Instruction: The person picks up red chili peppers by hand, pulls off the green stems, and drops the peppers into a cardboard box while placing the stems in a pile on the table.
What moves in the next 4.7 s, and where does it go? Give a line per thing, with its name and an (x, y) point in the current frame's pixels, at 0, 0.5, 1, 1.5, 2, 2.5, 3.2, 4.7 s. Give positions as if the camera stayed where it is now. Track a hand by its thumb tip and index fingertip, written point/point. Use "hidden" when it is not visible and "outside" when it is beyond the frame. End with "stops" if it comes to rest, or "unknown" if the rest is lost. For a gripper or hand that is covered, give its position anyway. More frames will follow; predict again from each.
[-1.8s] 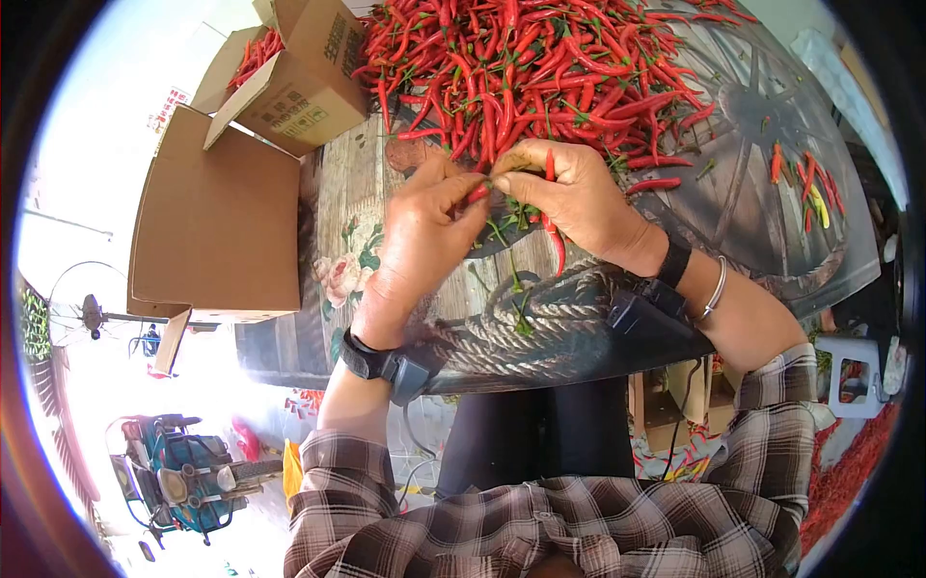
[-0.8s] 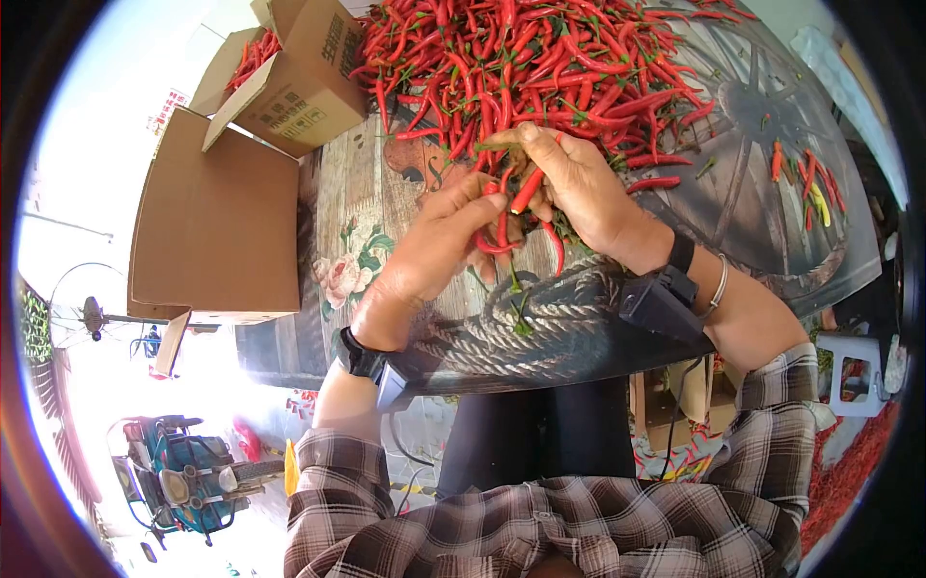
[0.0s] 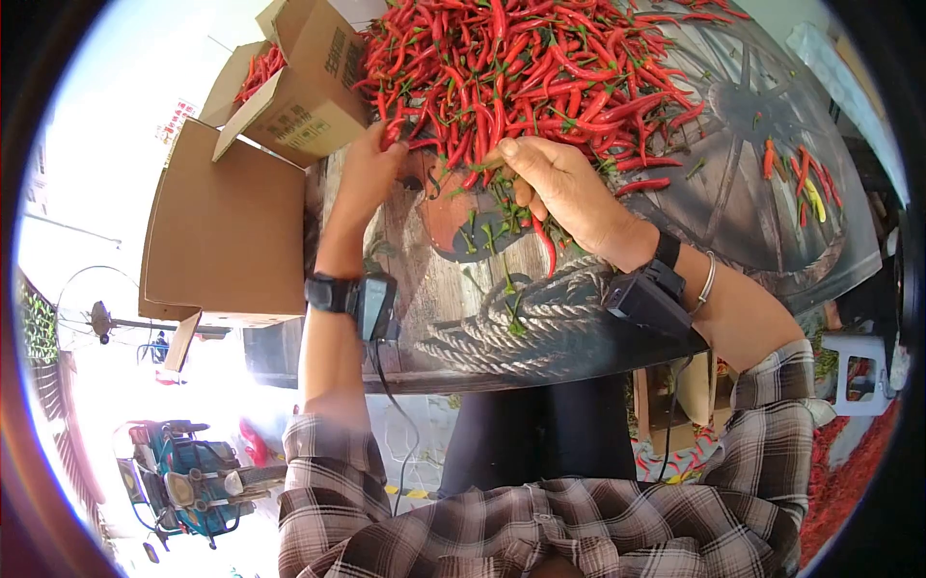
bunch of red chili peppers: (425, 167) (410, 150) (449, 165) (438, 172) (440, 186) (452, 206) (461, 220) hidden
left hand: (397, 142)/(400, 131) (415, 166)/(405, 157) (458, 168)/(469, 169) (441, 163)/(453, 163) (449, 165)/(462, 189) (466, 190)/(477, 207) (486, 200)/(489, 215) (401, 128)/(391, 123)
right hand: (507, 144)/(501, 180) (500, 158)/(495, 182) (488, 202)/(484, 202) (483, 208)/(492, 221) (485, 234)/(505, 234) (495, 174)/(487, 185) (500, 184)/(505, 181) (499, 202)/(496, 191)

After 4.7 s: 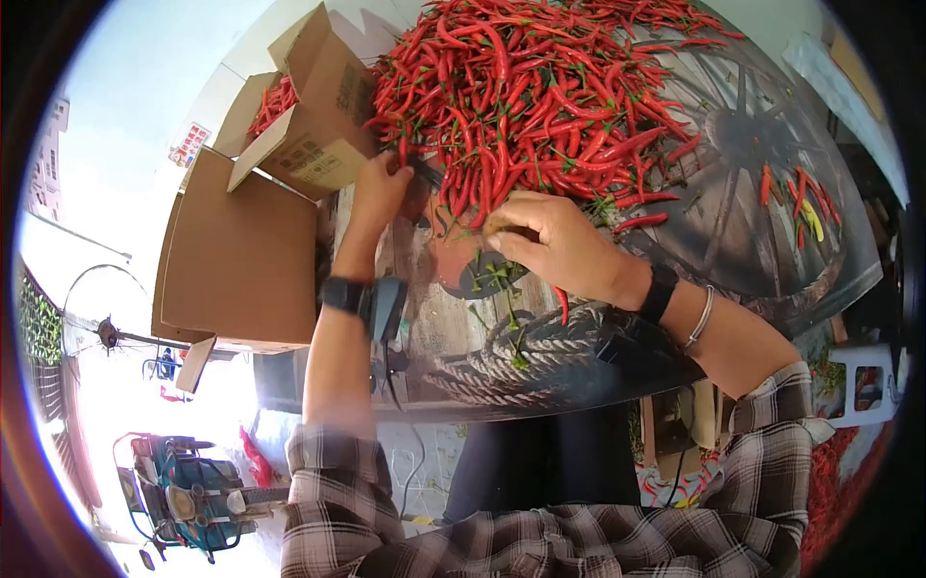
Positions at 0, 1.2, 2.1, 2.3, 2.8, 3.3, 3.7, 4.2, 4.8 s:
bunch of red chili peppers: hidden (497, 242) (439, 188) (436, 197) (447, 188) (462, 194) (451, 186) (460, 196) (487, 251)
left hand: (409, 166)/(400, 161) (505, 254)/(498, 259) (463, 199)/(431, 181) (456, 209)/(441, 192) (452, 187)/(462, 189) (501, 211)/(500, 198) (476, 196)/(483, 191) (473, 205)/(476, 219) (504, 240)/(505, 248)
right hand: (501, 243)/(499, 232) (503, 219)/(527, 226) (522, 185)/(511, 194) (520, 187)/(509, 196) (501, 210)/(496, 218) (503, 225)/(510, 243) (498, 228)/(493, 244) (515, 182)/(503, 195) (502, 200)/(501, 215)

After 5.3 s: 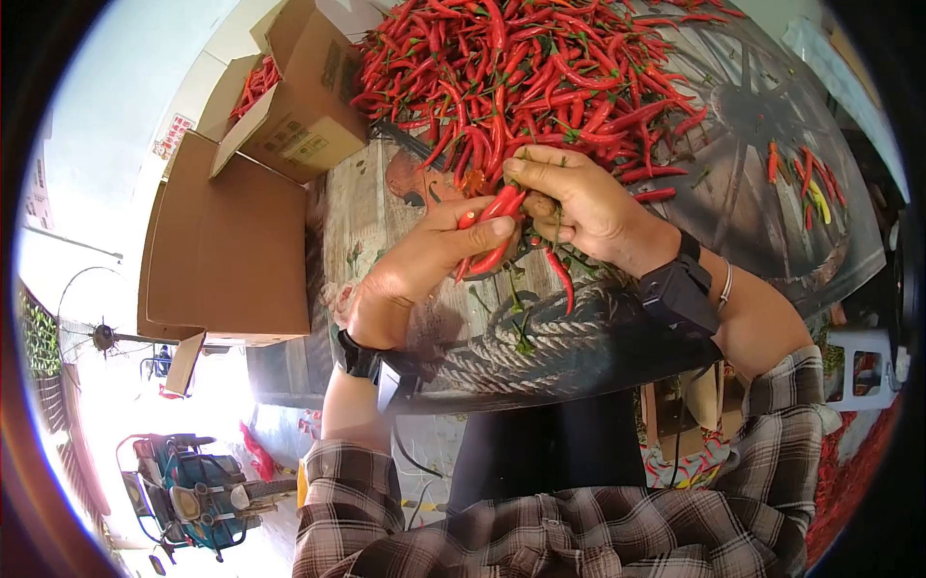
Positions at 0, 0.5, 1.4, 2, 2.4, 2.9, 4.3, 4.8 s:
bunch of red chili peppers: (491, 224) (495, 212) (421, 164) (462, 186) (365, 200) (336, 442) hidden hidden
left hand: (509, 214)/(517, 220) (514, 214)/(521, 228) (445, 163)/(450, 165) (474, 201)/(475, 181) (416, 199)/(409, 186) (363, 448)/(363, 435) unknown
right hand: (513, 162)/(513, 183) (510, 159)/(513, 182) (531, 143)/(523, 159) (515, 162)/(500, 169) (516, 161)/(506, 173) (513, 163)/(507, 174) unknown

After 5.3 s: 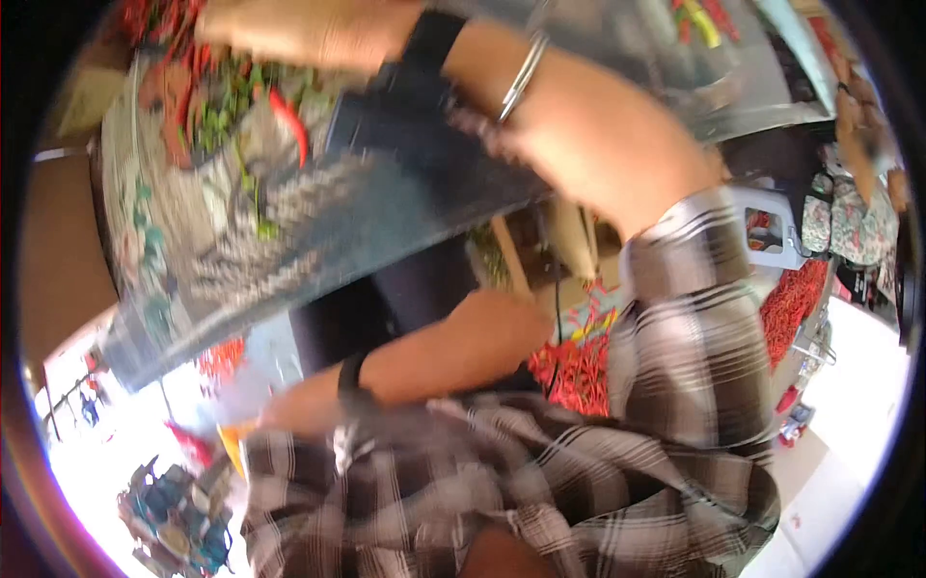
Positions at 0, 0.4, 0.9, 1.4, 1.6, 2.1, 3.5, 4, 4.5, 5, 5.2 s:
bunch of red chili peppers: hidden (441, 371) hidden (103, 110) (141, 74) (159, 79) (121, 85) (169, 73) (183, 73) (167, 70) (171, 66)
left hand: (530, 350)/(534, 338) (466, 374)/(492, 338) unknown
right hand: (204, 28)/(224, 34) (205, 30)/(212, 41) (210, 36)/(216, 38) outside/(213, 16) outside/(211, 19) outside/(220, 22) (191, 136)/(204, 120) (188, 99)/(202, 90) (200, 70)/(208, 70) (189, 54)/(205, 54) (195, 39)/(205, 46)

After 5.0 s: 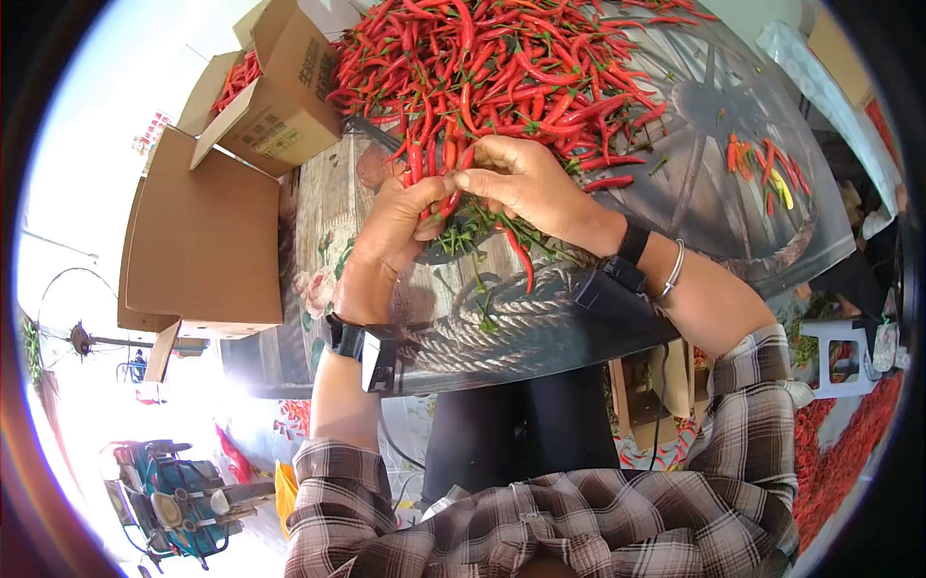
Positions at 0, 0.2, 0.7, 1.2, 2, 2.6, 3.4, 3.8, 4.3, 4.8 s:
bunch of red chili peppers: (431, 176) (435, 175) (446, 176) (454, 187) (418, 170) (392, 171) (404, 167) (420, 171) (369, 163) (467, 230)
left hand: (448, 179)/(445, 178) (453, 185)/(449, 182) (470, 203)/(462, 193) (485, 192)/(480, 191) (437, 157)/(431, 155) (406, 153)/(421, 157) (424, 155)/(422, 160) (439, 163)/(439, 163) (395, 141)/(391, 143) (471, 261)/(465, 241)
right hand: (462, 179)/(468, 182) (468, 169)/(470, 176) (478, 142)/(473, 158) (483, 156)/(493, 155) (454, 204)/(466, 214) (481, 135)/(492, 162) (471, 149)/(469, 168) (461, 192)/(471, 204) (477, 151)/(490, 175) (478, 150)/(495, 178)

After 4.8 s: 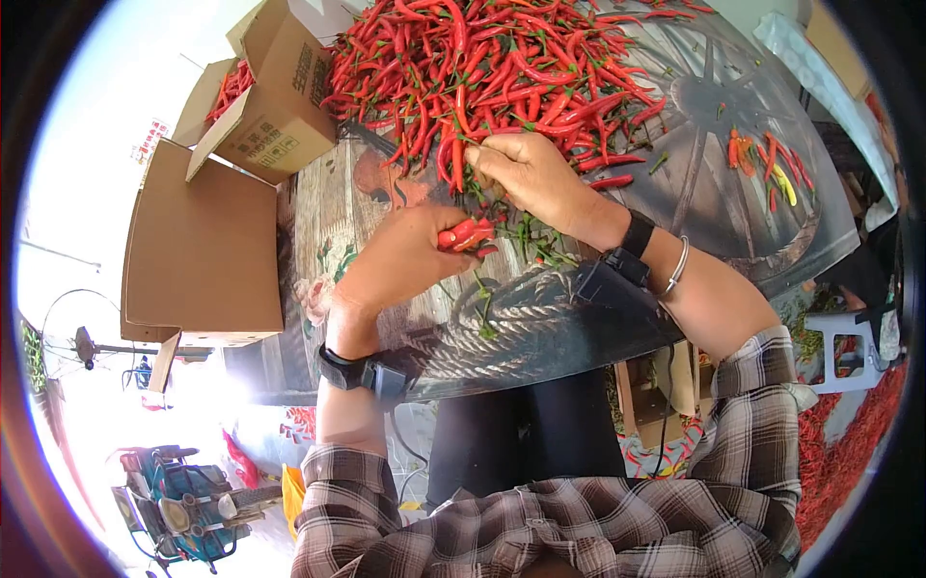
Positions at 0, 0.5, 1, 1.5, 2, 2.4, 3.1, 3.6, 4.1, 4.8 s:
bunch of red chili peppers: (464, 236) (388, 175) (350, 164) (302, 163) (187, 60) hidden hidden hidden hidden hidden
pile of green chili stems: (518, 238) (518, 238) (518, 238) (518, 238) (518, 238) (518, 238) (518, 238) (518, 238) (525, 245) (453, 336)
left hand: (468, 267)/(462, 247) (403, 162)/(411, 165) (357, 146)/(371, 150) (321, 152)/(321, 150) (182, 35)/(207, 39) (231, 39)/(219, 39) (428, 165)/(414, 147) (451, 210)/(437, 167) (521, 275)/(509, 205) (468, 350)/(467, 328)
right hand: (473, 154)/(491, 182) (469, 154)/(483, 184) (470, 155)/(484, 187) (469, 157)/(488, 187) (468, 163)/(486, 194) (468, 164)/(484, 189) (476, 161)/(472, 161) (489, 127)/(484, 137) (491, 128)/(486, 146) (487, 134)/(484, 150)

